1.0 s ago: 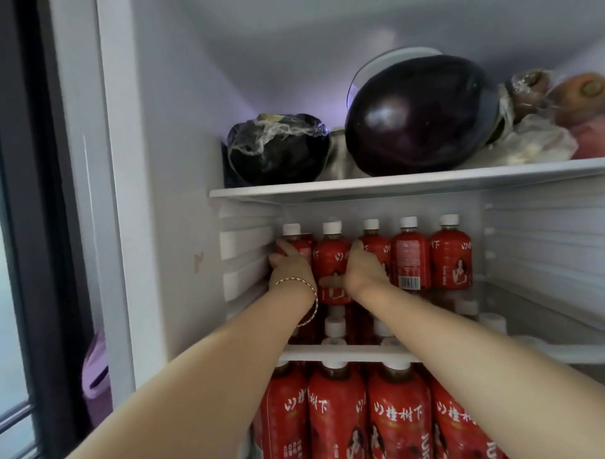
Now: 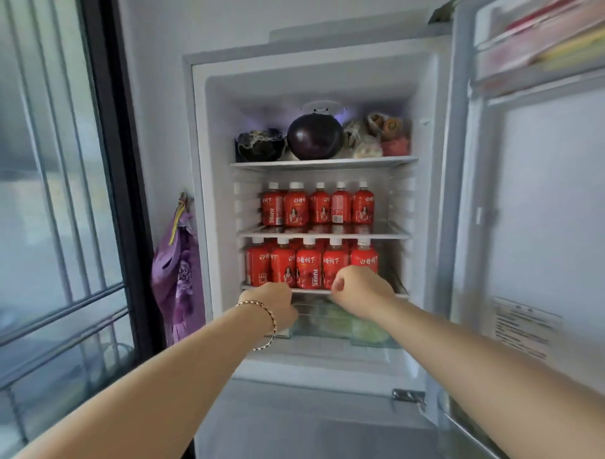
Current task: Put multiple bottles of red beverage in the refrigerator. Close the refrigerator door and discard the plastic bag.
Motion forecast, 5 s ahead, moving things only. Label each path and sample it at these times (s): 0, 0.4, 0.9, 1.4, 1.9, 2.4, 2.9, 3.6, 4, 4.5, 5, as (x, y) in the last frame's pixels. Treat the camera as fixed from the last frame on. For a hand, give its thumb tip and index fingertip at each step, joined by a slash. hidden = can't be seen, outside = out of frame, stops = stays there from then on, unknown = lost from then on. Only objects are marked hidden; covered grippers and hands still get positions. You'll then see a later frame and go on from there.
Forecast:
refrigerator door with magnets: (534, 222) (534, 222) outside outside outside (362, 325) (289, 241) (281, 232) hidden hidden hidden
left hand: (293, 306)/(282, 307) (331, 429)/(327, 432) outside unknown
right hand: (337, 288)/(335, 301) (543, 423)/(537, 424) unknown

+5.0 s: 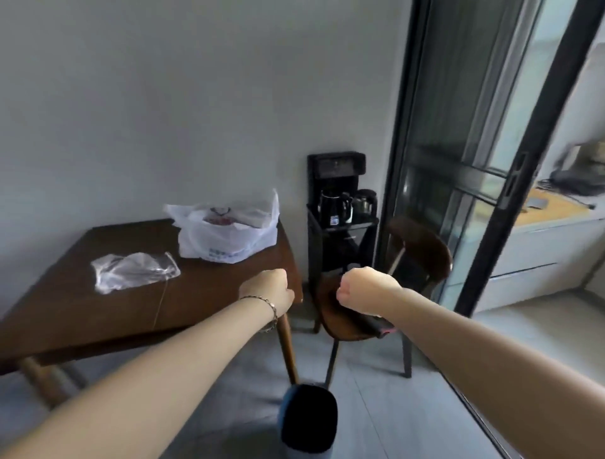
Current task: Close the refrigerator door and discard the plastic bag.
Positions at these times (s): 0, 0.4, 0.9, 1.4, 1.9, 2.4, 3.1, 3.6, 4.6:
white printed plastic bag: (227, 232) (227, 232) (227, 232) (225, 218) (236, 235) (247, 227) (240, 262) (266, 294) (308, 426)
left hand: (287, 285)/(285, 287) (228, 232)/(227, 230) (200, 228)/(199, 215) (217, 221)/(216, 205) (218, 201)/(225, 204) (227, 204)/(224, 172) (213, 228)/(216, 231) (216, 250)/(224, 257) (293, 385)/(302, 386)
right hand: (339, 292)/(347, 301) (272, 234)/(273, 235) (228, 237)/(234, 226) (229, 186)/(225, 187) unknown

